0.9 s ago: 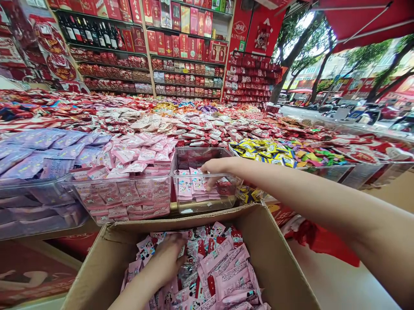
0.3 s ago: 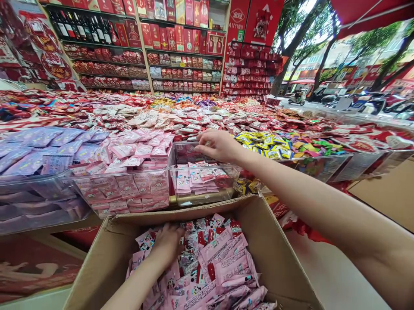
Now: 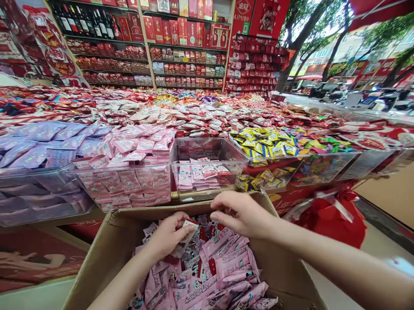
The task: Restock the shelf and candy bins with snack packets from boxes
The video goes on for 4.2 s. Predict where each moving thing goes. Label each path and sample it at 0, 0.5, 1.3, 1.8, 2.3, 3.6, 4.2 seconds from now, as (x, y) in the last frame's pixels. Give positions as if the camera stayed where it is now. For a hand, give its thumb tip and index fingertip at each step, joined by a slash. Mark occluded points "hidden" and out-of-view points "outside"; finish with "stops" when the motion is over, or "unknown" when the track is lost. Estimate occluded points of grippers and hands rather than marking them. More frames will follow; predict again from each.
red and white snack packet: (186, 237) (198, 229) (197, 226) (212, 146) hidden (222, 171) (222, 171)
pink cartoon snack packet: hidden hidden hidden hidden hidden (215, 231) (207, 226)
left hand: (195, 225)/(192, 225) (192, 209)/(190, 211) (179, 210)/(183, 202) (182, 215)/(194, 213) (187, 220)/(193, 218) (205, 233)/(211, 233) (209, 230)/(203, 217)
right hand: (213, 218)/(212, 213) (203, 248)/(203, 231) (226, 248)/(216, 245) (220, 143)/(218, 145) (219, 172)/(217, 167) (221, 243)/(213, 225) (222, 232)/(212, 213)

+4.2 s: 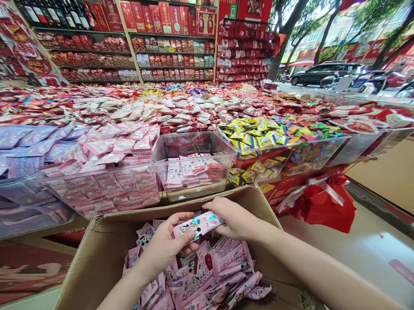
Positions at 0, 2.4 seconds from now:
pink cartoon snack packet: (198, 225) (175, 160)
left hand: (199, 230)/(193, 216) (182, 270)/(188, 259)
right hand: (214, 230)/(202, 211) (173, 170)/(171, 167)

